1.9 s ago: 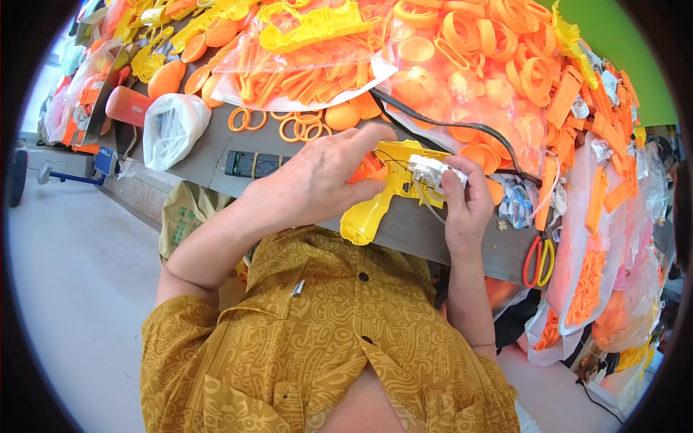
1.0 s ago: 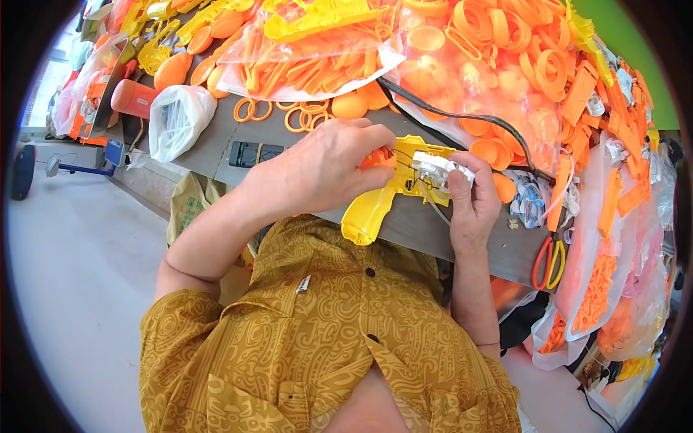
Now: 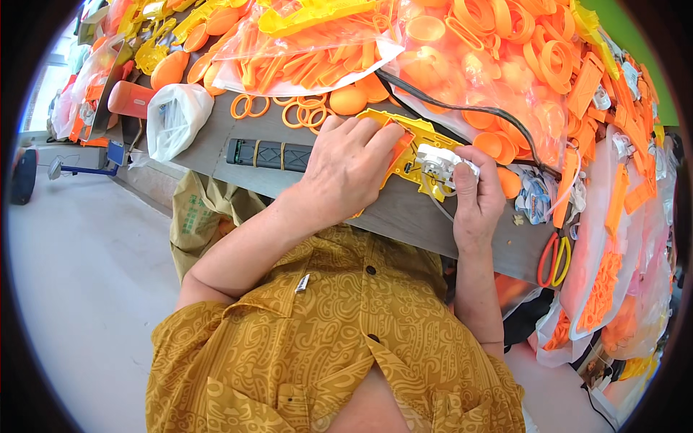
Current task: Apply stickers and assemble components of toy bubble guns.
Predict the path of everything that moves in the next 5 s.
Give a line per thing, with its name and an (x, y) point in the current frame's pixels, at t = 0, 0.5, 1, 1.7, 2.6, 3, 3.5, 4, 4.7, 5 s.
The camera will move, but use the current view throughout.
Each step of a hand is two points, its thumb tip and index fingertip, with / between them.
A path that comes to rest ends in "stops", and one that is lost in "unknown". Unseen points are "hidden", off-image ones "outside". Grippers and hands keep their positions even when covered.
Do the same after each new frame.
yellow toy gun shell half: (409, 158) (417, 165) (413, 179) stops
orange battery compartment: (392, 160) (383, 160) (340, 225) stops
white bubble mechanism with tube: (441, 163) (445, 148) (438, 146) (445, 146) (441, 151) (443, 152) (442, 151) (438, 148) (438, 150) (428, 155)
left hand: (390, 155)/(399, 135) (410, 162)/(405, 133) (415, 160)/(410, 143) (404, 155)/(418, 147) (401, 155)/(405, 145) (409, 151)/(411, 149) (406, 163)/(411, 148) (404, 162)/(407, 150) (407, 157)/(407, 152) (404, 151)/(398, 148)
right hand: (459, 164)/(456, 153) (463, 145)/(455, 143) (441, 140)/(439, 135) (441, 157)/(435, 128) (434, 157)/(431, 132) (434, 153)/(431, 135) (433, 154)/(429, 134) (435, 154)/(428, 135) (434, 157)/(427, 139) (440, 152)/(423, 138)

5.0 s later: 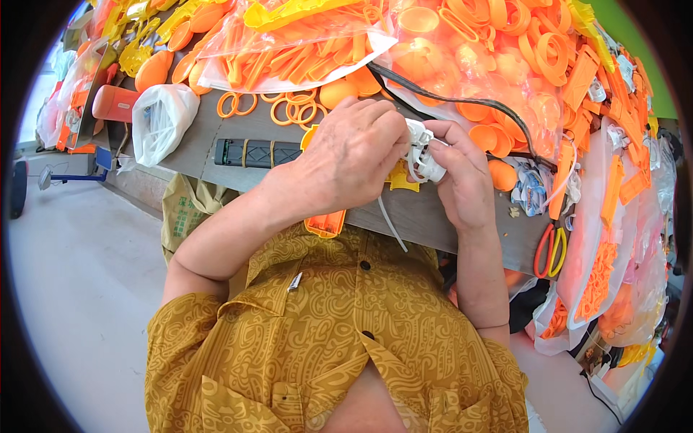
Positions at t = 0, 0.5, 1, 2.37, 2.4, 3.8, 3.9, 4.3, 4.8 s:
white bubble mechanism with tube: (422, 149) (426, 143) (428, 142) (417, 133) (417, 133) (424, 151) (425, 150) (417, 149) (413, 164)
left hand: (398, 145)/(392, 143) (401, 144)/(393, 144) (407, 159)/(398, 147) (391, 178)/(407, 164) (387, 178)/(405, 163) (389, 153)/(398, 138) (385, 151)/(397, 137) (380, 171)/(422, 131) (372, 168)/(414, 135)
right hand: (435, 145)/(416, 131) (422, 149)/(417, 131) (420, 150)/(419, 134) (426, 137)/(422, 120) (426, 137)/(422, 120) (410, 145)/(410, 131) (411, 144)/(409, 129) (415, 146)/(407, 132) (419, 152)/(410, 123)

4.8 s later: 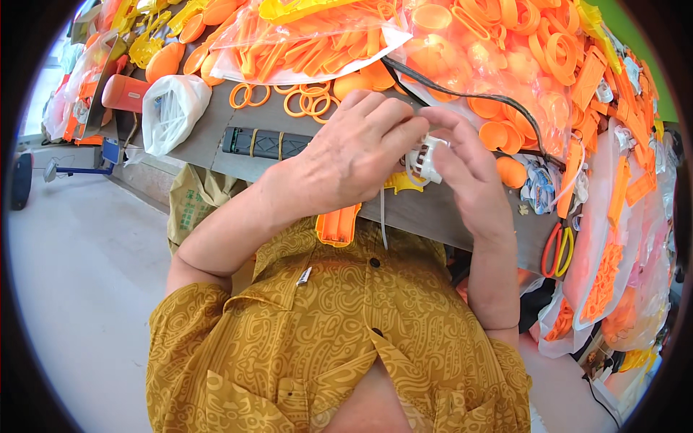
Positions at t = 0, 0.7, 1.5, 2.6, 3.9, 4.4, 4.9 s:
yellow toy gun shell half: (398, 181) (432, 125) (386, 123) (376, 118) (439, 160) (397, 140) (397, 140)
orange battery compartment: (339, 220) (341, 212) (330, 158) (346, 143) (372, 154) stops
white bubble mechanism with tube: (426, 158) (420, 156) (377, 81) (399, 71) (454, 129) (432, 123) (432, 123)
left hand: (384, 162)/(427, 129) (379, 148)/(410, 111) (363, 111)/(373, 64) (372, 102)/(384, 54) (415, 136)/(432, 114) (390, 141)/(412, 88) (363, 184)/(371, 151)
right hand: (432, 146)/(423, 118) (420, 183)/(436, 102) (395, 152)/(426, 58) (403, 131)/(435, 41) (429, 174)/(463, 100) (442, 206)/(467, 168) (379, 266)/(369, 248)

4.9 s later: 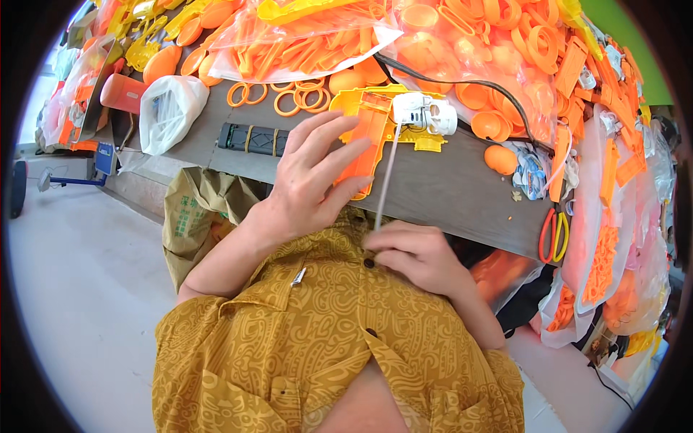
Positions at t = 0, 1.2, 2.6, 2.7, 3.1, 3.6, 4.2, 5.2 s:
red and yellow scissors: (557, 221) (569, 240) (541, 244) (544, 228) (544, 205) stops
left hand: (361, 176)/(368, 141) (390, 238)/(400, 226) (156, 112)/(153, 106) (158, 113)/(156, 101) (345, 228)/(372, 212) (383, 207)/(407, 197) (408, 194)/(429, 189) (436, 170)/(430, 164)
right hand: (379, 259)/(369, 241) (560, 256)/(575, 239) (541, 250)/(550, 230) (546, 238)/(552, 216) (552, 221)/(554, 198) (604, 212)/(608, 203) (599, 209)/(601, 211) (493, 161)/(466, 131)

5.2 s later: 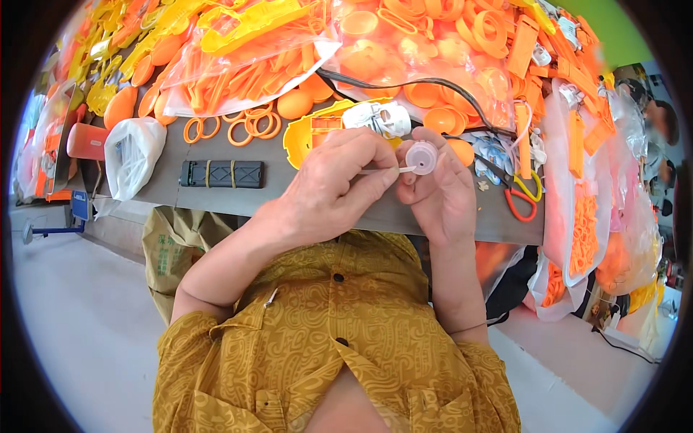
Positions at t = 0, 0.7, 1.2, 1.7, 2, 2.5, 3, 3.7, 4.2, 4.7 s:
yellow toy gun shell half: (325, 124) (325, 124) (325, 124) (325, 124) (325, 124) (325, 124) (325, 124) (325, 124) (325, 124) (385, 160)
clear plastic cap: (421, 158) (404, 154) (398, 155) (415, 167) (399, 195) (399, 172) (403, 165) (402, 157) (403, 165) (395, 161)
left hand: (389, 176)/(383, 171) (378, 167)/(376, 161) (378, 168)/(376, 163) (382, 183)/(387, 161) (383, 213)/(395, 175) (383, 187)/(395, 155) (382, 183)/(408, 146) (389, 168)/(398, 143) (384, 165)/(401, 151) (382, 156)/(398, 143)
right hand: (448, 155)/(417, 130) (428, 164)/(406, 126) (394, 178)/(404, 134) (402, 189)/(420, 140) (396, 207)/(393, 196) (439, 192)/(435, 190) (404, 160)/(399, 165) (409, 168)/(399, 171) (414, 173)/(414, 151) (403, 186)/(395, 156)

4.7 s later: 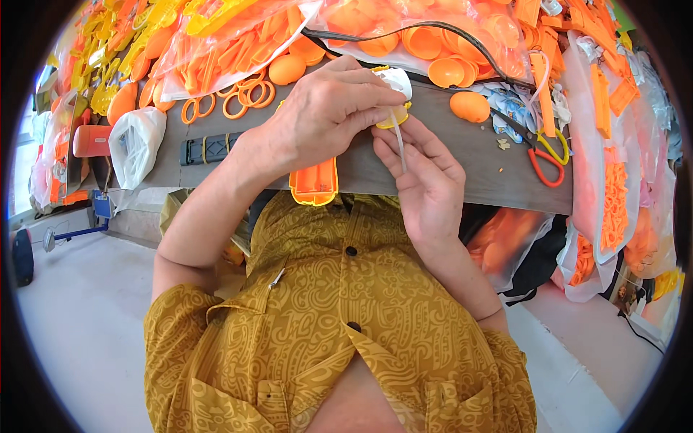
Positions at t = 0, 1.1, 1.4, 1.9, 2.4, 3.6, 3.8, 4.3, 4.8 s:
yellow toy gun shell half: (387, 117) (357, 109) stops
orange oval loop: outside outside outside outside outside outside outside (356, 127) (354, 191)
left hand: (384, 114)/(401, 98) (329, 168)/(320, 112) (335, 173)/(324, 110) (335, 162)/(324, 99) (343, 167)/(332, 103) (349, 169)/(335, 103) (349, 167)/(333, 105) (363, 150)/(362, 101) (333, 188)/(346, 168)
right hand: (412, 146)/(401, 115) (403, 117)/(428, 90) (507, 117)/(519, 95) (611, 159)/(611, 159) (600, 188)/(602, 183) outside outside (361, 131)/(358, 113) (371, 206)/(362, 188)

